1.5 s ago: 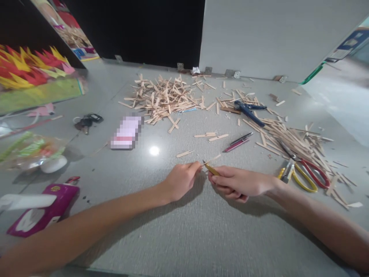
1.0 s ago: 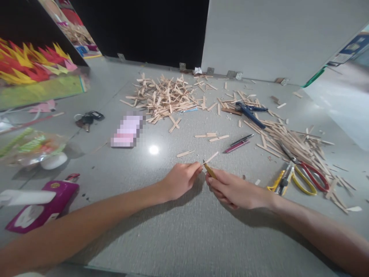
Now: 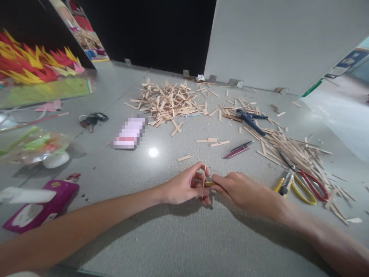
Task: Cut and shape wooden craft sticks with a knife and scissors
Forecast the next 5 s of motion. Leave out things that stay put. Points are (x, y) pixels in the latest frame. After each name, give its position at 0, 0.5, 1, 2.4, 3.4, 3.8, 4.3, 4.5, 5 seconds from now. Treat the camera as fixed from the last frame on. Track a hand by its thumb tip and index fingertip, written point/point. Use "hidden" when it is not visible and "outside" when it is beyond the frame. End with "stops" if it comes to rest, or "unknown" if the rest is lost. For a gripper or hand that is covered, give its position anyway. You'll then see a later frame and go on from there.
wooden craft stick: (204, 182) (206, 170) (205, 171) (202, 172) (204, 174) (204, 174) (203, 173) (205, 174) (205, 175)
slim yellow craft knife: (217, 185) (237, 163) (223, 173) (216, 177) (217, 178) (217, 179) (214, 176) (213, 182) (213, 184)
left hand: (217, 193)/(207, 179) (211, 177)/(213, 172) (201, 172)/(200, 179) (198, 172)/(191, 182) stops
right hand: (213, 186)/(215, 191) (234, 166)/(235, 171) (229, 175)/(219, 177) (222, 176)/(209, 170) (226, 177)/(220, 183) (227, 176)/(222, 182) (221, 173)/(220, 178) (225, 177)/(220, 181) (225, 179)/(219, 180)

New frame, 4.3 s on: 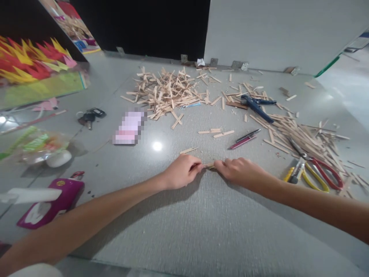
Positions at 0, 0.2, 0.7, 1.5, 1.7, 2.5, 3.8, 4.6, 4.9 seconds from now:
wooden craft stick: (206, 165) (208, 167) (209, 167) (206, 169) (207, 167) (205, 165) (202, 152) stops
slim yellow craft knife: (218, 168) (217, 175) (217, 176) (218, 168) (217, 168) (215, 167) (212, 167) stops
left hand: (200, 167)/(194, 177) (199, 167)/(193, 177) (201, 167)/(194, 176) (202, 171)/(194, 182) (201, 170)/(193, 180) (201, 170)/(193, 181) (205, 159)/(201, 171) (201, 162)/(198, 171) (199, 163)/(197, 170)
right hand: (225, 165)/(224, 170) (230, 169)/(224, 173) (230, 171)/(223, 173) (222, 167)/(220, 170) (226, 167)/(220, 169) (219, 162)/(218, 169) (205, 170)/(209, 177) (203, 172)/(209, 177) (202, 170)/(208, 175)

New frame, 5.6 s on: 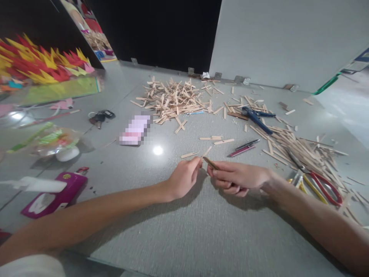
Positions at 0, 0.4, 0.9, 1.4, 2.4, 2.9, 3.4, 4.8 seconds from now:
slim yellow craft knife: (215, 167) (211, 171) (216, 167) (207, 170) (218, 166) (216, 169) (218, 162) hidden
left hand: (197, 167)/(196, 173) (203, 166)/(198, 172) (200, 157)/(198, 168) (198, 157)/(196, 169) (203, 160)/(197, 170) (203, 163)/(198, 172) (202, 162)/(199, 172) (206, 158)/(197, 175)
right hand: (204, 177)/(212, 179) (199, 180)/(204, 179) (210, 175)/(214, 181) (201, 171)/(213, 180) (202, 178)/(219, 182) (203, 177)/(221, 181) (214, 170)/(226, 174) unknown

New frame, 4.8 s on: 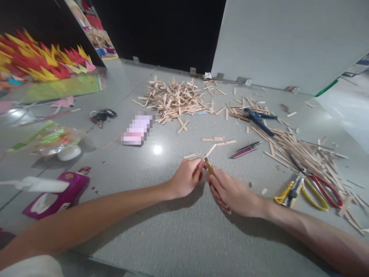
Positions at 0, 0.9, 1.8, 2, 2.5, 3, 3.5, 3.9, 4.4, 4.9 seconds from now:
wooden craft stick: (206, 156) (208, 159) (211, 161) (211, 160) (209, 179) (210, 177) (208, 170) (207, 168) stops
slim yellow craft knife: hidden (216, 173) (220, 173) (223, 171) (225, 184) (257, 160) (250, 143) (244, 140) stops
left hand: (209, 160)/(199, 176) (208, 165)/(202, 177) (208, 168)/(203, 177) (211, 167)/(203, 179) (225, 184)/(211, 181) (226, 186)/(209, 181) (220, 176)/(216, 172) (217, 173)/(216, 172) (219, 175)/(215, 172) (217, 173)/(215, 172)

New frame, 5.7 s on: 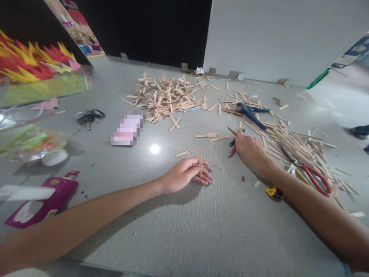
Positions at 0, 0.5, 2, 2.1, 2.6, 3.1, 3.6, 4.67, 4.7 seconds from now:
wooden craft stick: (201, 165) (199, 169) (197, 167) (198, 168) (197, 172) stops
slim yellow craft knife: (238, 135) (238, 136) (216, 173) (215, 173) (213, 175) stops
left hand: (209, 167)/(209, 169) (211, 176)/(206, 177) (205, 157)/(197, 159) (204, 159)/(197, 160) (203, 163)/(196, 164) (201, 163)/(196, 166) (204, 159)/(194, 163) stops
right hand: (236, 141)/(236, 142) (235, 140)/(235, 142) (216, 179)/(206, 169) (216, 179)/(206, 169) (214, 178)/(204, 170) stops

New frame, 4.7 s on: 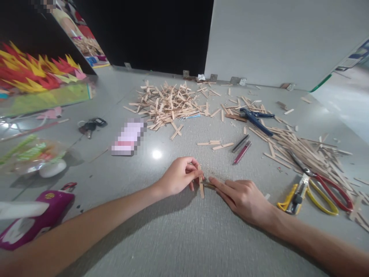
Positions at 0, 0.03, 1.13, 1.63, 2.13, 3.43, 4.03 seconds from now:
wooden craft stick: (201, 182) (201, 182) (203, 168) (204, 168) (204, 168) stops
left hand: (209, 172)/(199, 174) (209, 172)/(199, 174) (199, 167)/(198, 162) (199, 167)/(200, 163) (198, 167)/(200, 164) (200, 169)/(200, 164) (200, 170)/(200, 165)
right hand: (218, 189)/(208, 180) (218, 190)/(208, 181) (222, 190)/(214, 186) stops

